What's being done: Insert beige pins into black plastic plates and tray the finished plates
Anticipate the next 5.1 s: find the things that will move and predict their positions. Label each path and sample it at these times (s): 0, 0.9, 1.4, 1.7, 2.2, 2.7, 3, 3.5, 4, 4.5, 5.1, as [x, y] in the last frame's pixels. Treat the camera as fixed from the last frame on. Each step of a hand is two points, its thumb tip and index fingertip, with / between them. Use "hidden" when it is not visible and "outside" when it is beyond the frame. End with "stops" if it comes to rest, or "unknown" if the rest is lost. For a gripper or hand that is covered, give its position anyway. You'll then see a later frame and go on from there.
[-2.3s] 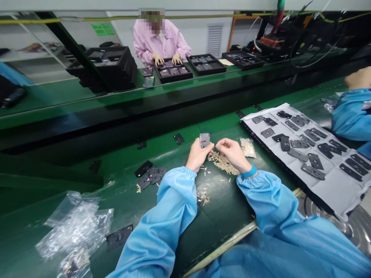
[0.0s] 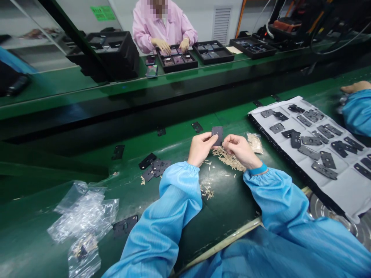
black plastic plate: [217, 136] [217, 135] [217, 135] [217, 135] [215, 134] [214, 133] [215, 132] [275, 111] [290, 112] [290, 114] [295, 114]
left hand: [220, 135]/[221, 136] [221, 134]/[221, 135] [221, 135]/[221, 136] [221, 135]/[221, 136] [218, 132]/[218, 134] [217, 132]/[218, 133] [219, 131]/[217, 131] [281, 112]/[274, 110] [296, 110]/[289, 108] [296, 113]/[289, 111] [304, 112]/[293, 111]
right hand: [224, 146]/[225, 147] [222, 144]/[225, 145] [222, 144]/[226, 145] [222, 143]/[226, 145] [227, 134]/[226, 145] [216, 144]/[222, 142] [225, 140]/[227, 140] [295, 126]/[289, 135] [317, 106]/[300, 117] [303, 114]/[303, 120] [312, 113]/[304, 119]

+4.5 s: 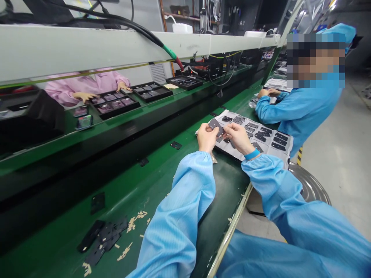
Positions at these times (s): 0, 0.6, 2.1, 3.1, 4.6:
black plastic plate: [216, 129] [218, 129] [209, 135] hidden hidden
black plastic plate: [98, 202] [98, 202] [98, 202] [98, 202] [131, 168]
black plastic plate: [176, 145] [176, 145] [176, 145] [176, 145] [194, 128]
left hand: [219, 128]/[215, 127] [221, 126]/[215, 127] [213, 137]/[208, 137] [158, 204]/[163, 203] [142, 172]/[134, 168]
right hand: [222, 127]/[226, 130] [225, 126]/[225, 130] [211, 130]/[211, 138] [185, 141]/[186, 143] [183, 125]/[185, 123]

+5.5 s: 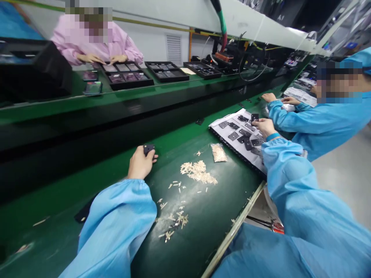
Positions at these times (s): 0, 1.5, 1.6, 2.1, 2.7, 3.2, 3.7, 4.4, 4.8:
black plastic plate: [149, 150] [134, 217] [139, 219] [138, 220] [154, 224] [145, 219] [149, 220] [140, 226] [144, 223]
black plastic plate: [255, 118] [171, 176] stops
small beige pin: hidden hidden hidden hidden [170, 213] [165, 208] [162, 210] stops
left hand: [155, 150]/[153, 148] [146, 206]/[141, 204] [150, 206]/[143, 208] [146, 207]/[145, 202] [168, 221]/[164, 212] [164, 209]/[155, 207] [163, 215]/[158, 206] [156, 213]/[148, 208] [160, 212]/[152, 207]
right hand: [251, 115]/[252, 118] [172, 205]/[174, 204] [175, 211]/[176, 210] [172, 210]/[172, 214] [171, 208]/[172, 211] [167, 206]/[169, 203] [166, 211]/[166, 212] [167, 205]/[168, 208] [167, 209]/[166, 211]

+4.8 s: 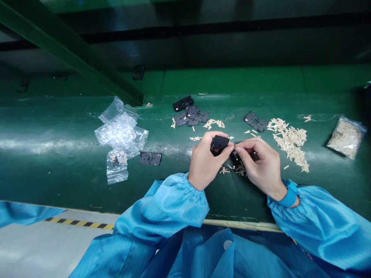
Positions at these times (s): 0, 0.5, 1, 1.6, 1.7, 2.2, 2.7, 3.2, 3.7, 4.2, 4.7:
black plastic plate: [219, 144] [212, 140] [220, 147] [216, 141] [219, 144] [218, 143] [225, 149] [225, 149] [215, 142] [229, 151] [220, 144]
left hand: [230, 147]/[225, 137] [223, 141]/[219, 132] [229, 147]/[226, 137] [224, 145]/[226, 133] [229, 148]/[229, 138] [226, 146]/[226, 134] [229, 150]/[230, 139] [230, 149]/[230, 139] [226, 144]/[222, 133] [231, 152]/[234, 142] [230, 147]/[227, 136]
right hand: [238, 149]/[238, 151] [240, 145]/[239, 148] [237, 151]/[234, 151] [237, 147]/[236, 149] [236, 149]/[235, 150] [239, 149]/[237, 151] [236, 150]/[234, 152] [236, 149]/[235, 151] [247, 140]/[246, 143] [236, 145]/[234, 150] [239, 147]/[237, 153]

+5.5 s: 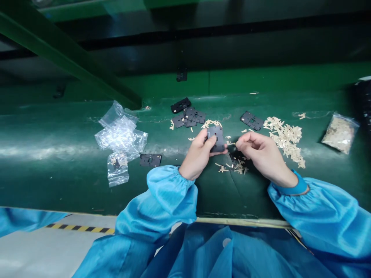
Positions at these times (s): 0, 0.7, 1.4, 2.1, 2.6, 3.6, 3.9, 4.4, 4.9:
black plastic plate: [216, 139] [223, 142] [224, 143] [223, 142] [213, 134] [219, 139] [222, 140] [223, 136] [226, 137]
left hand: [219, 136]/[220, 133] [225, 142]/[222, 142] [223, 144]/[222, 143] [224, 143]/[223, 141] [216, 134]/[212, 133] [227, 141]/[224, 145] [230, 143]/[227, 147] [223, 143]/[227, 134] [224, 146]/[229, 136]
right hand: [236, 145]/[238, 147] [235, 155]/[238, 155] [233, 153]/[237, 156] [228, 149]/[235, 154] [241, 135]/[236, 144] [239, 138]/[238, 143] [229, 147]/[233, 147] [236, 148]/[241, 151] [235, 148]/[240, 152]

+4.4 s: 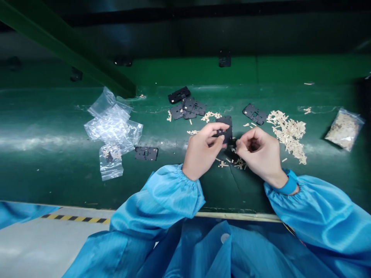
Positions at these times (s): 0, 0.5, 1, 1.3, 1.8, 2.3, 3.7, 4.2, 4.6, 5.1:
right hand: [237, 143]/[242, 146] [236, 143]/[242, 147] [236, 143]/[241, 146] [236, 143]/[241, 145] [236, 143]/[240, 147] [237, 142]/[242, 146] [236, 143]/[241, 144] [234, 141]/[242, 144] [243, 134]/[241, 142] [242, 135]/[242, 144]

